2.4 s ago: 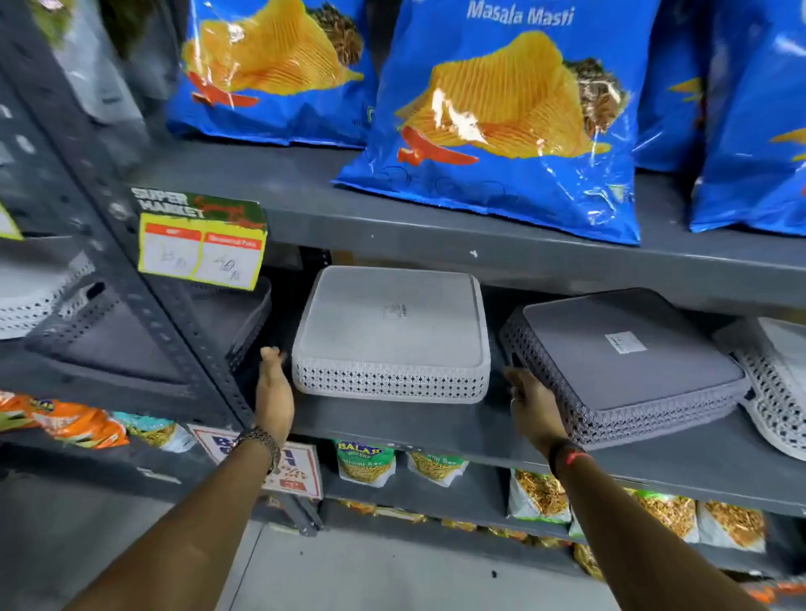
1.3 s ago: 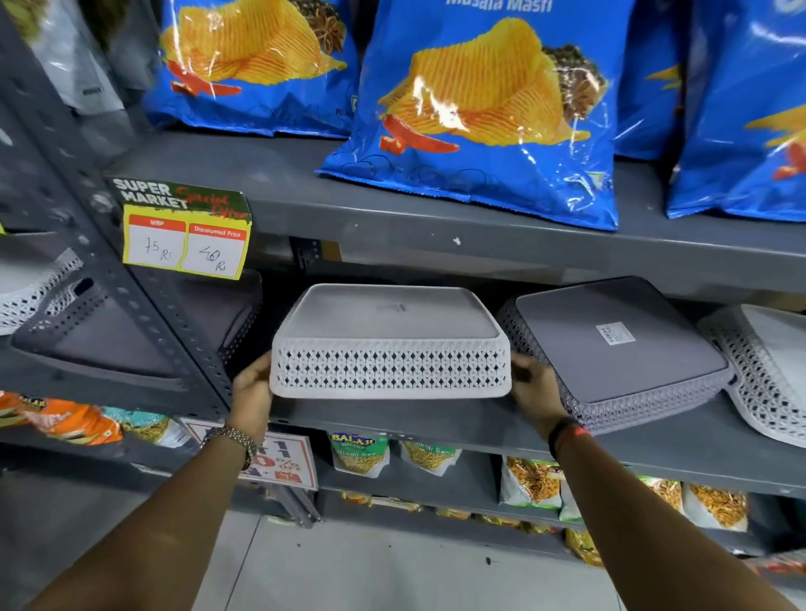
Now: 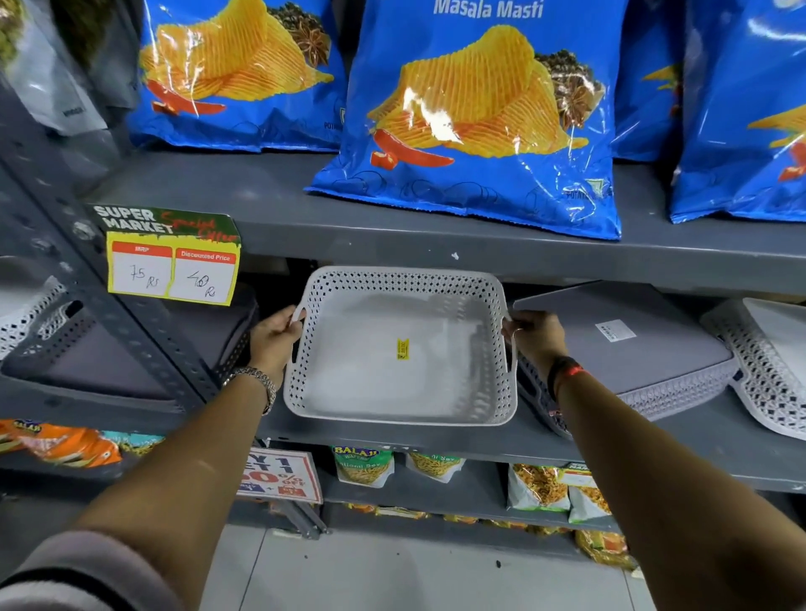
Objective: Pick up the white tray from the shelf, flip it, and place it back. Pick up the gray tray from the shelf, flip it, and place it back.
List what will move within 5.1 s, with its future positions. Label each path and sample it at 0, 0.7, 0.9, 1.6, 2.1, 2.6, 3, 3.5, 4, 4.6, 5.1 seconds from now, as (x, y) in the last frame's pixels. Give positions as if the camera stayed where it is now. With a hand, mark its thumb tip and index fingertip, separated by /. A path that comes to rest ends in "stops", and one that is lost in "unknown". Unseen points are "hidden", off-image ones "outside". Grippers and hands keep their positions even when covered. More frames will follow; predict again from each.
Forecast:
white perforated tray: (401, 346) (385, 350) stops
gray perforated tray: (622, 350) (622, 350) (622, 350) (622, 350) (625, 364) (617, 364) (649, 371) (665, 380) (628, 370) (592, 368) (592, 368)
left hand: (304, 328)/(302, 311) (288, 316)/(288, 303) (308, 322)/(315, 305) (523, 442)/(565, 424) (517, 429)/(523, 391) (524, 422)/(514, 385) (522, 404)/(533, 390) (544, 349)/(532, 339) (521, 329)/(512, 321) (522, 325)/(518, 309) (667, 377)/(680, 361)
right hand: (509, 328)/(508, 324) (514, 343)/(503, 338) (569, 356)/(553, 344) (768, 419)/(753, 412) (735, 355)/(707, 358) (740, 369)/(726, 364) (782, 422)/(776, 382) outside/(801, 350) (754, 352)/(736, 353) (755, 357)/(733, 350) outside

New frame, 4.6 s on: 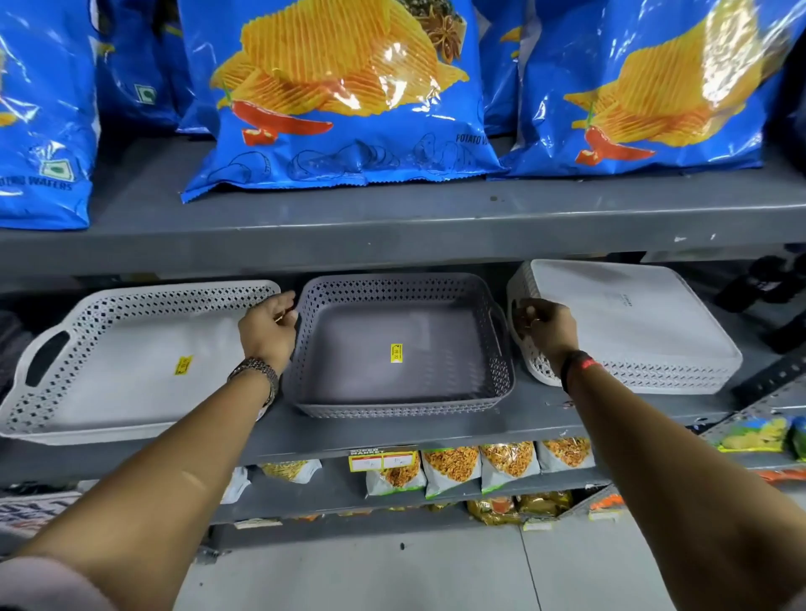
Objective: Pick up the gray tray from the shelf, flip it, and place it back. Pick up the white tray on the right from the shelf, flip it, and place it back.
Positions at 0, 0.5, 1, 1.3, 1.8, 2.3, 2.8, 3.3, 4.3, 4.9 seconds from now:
white perforated tray: (626, 324) (626, 324) (579, 328) (577, 329) (580, 329) (613, 287) (604, 316) (604, 329) (664, 343) (617, 338)
left hand: (289, 314)/(291, 297) (416, 351)/(432, 332) (524, 370)/(527, 317) (528, 367)/(518, 315) (528, 361)/(526, 331) (532, 319)/(533, 302) (520, 298)/(513, 278) (525, 306)/(514, 292) (389, 340)/(380, 310) (262, 347)/(258, 337)
right hand: (531, 315)/(516, 310) (649, 386)/(628, 367) (742, 352)/(736, 356) (776, 325)/(747, 348) (769, 317)/(733, 342) outside (781, 297)/(766, 283) (735, 302)/(731, 298) (639, 333)/(632, 318) (522, 345)/(517, 340)

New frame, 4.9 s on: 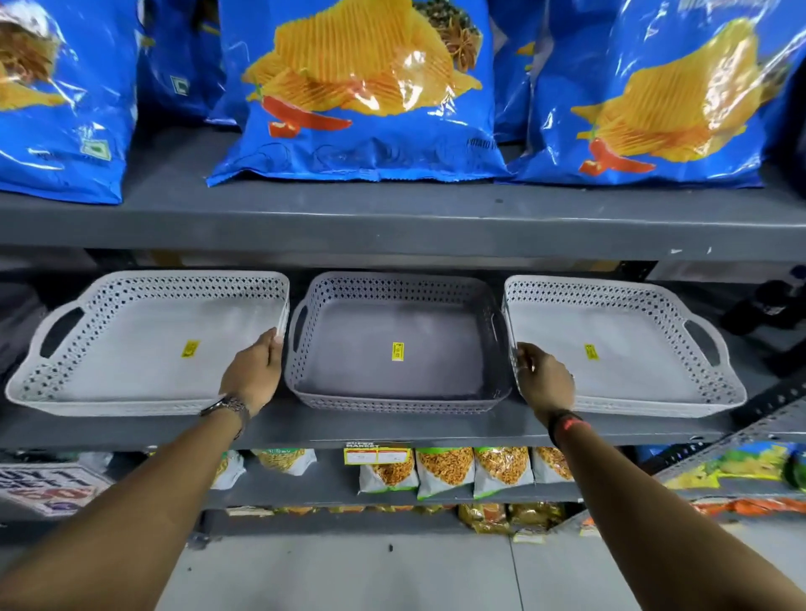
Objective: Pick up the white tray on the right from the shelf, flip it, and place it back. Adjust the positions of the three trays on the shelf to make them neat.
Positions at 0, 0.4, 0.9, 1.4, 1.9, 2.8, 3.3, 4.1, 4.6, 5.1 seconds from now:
white perforated tray: (164, 343) (188, 342) (191, 340) (197, 339) (201, 337) (211, 320) (207, 324) (180, 360) (173, 371) (174, 371)
gray perforated tray: (398, 343) (398, 343) (393, 351) (392, 349) (402, 347) (399, 315) (398, 320) (397, 350) (394, 361) (397, 361)
white perforated tray: (611, 346) (601, 337) (597, 335) (599, 340) (609, 343) (581, 317) (579, 321) (599, 349) (604, 358) (611, 360)
left hand: (278, 339)/(274, 330) (285, 343)/(284, 336) (296, 341)/(285, 327) (294, 351)/(298, 316) (302, 343)/(288, 337) (306, 311)/(299, 325) (303, 322)/(297, 330) (292, 358)/(287, 369) (289, 369)/(283, 377) (294, 363)/(285, 373)
right hand: (520, 350)/(516, 345) (519, 348)/(515, 345) (509, 341)/(511, 339) (513, 355)/(505, 352) (511, 348)/(518, 334) (497, 316)/(495, 319) (498, 331)/(496, 337) (508, 364)/(502, 369) stops

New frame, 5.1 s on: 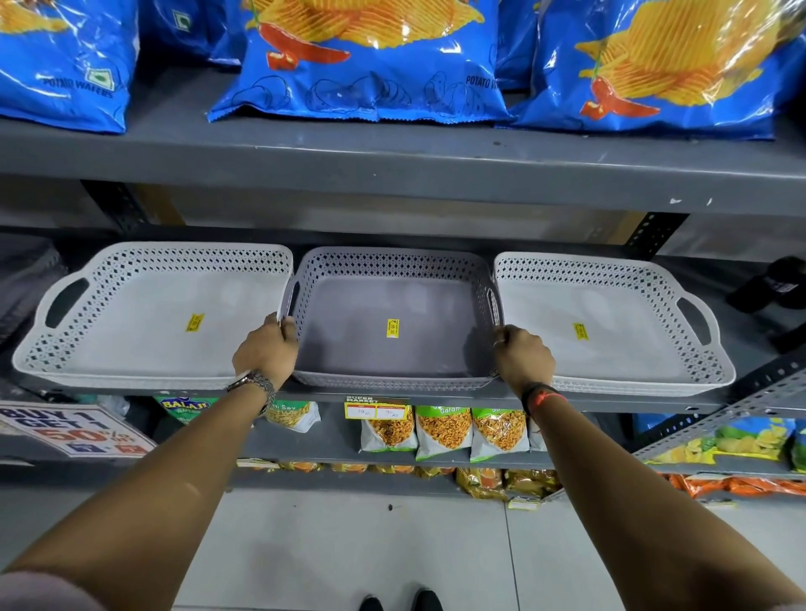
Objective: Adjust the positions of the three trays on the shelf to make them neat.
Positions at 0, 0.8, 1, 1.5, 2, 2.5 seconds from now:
left hand: (287, 316)/(278, 326) (210, 390)/(234, 367) (214, 383)/(238, 362) (261, 389)/(257, 347) (299, 379)/(269, 330) (301, 378)/(273, 335)
right hand: (503, 332)/(499, 336) (566, 391)/(529, 370) (570, 394)/(533, 368) (521, 389)/(524, 361) (483, 373)/(511, 346) (482, 375)/(509, 347)

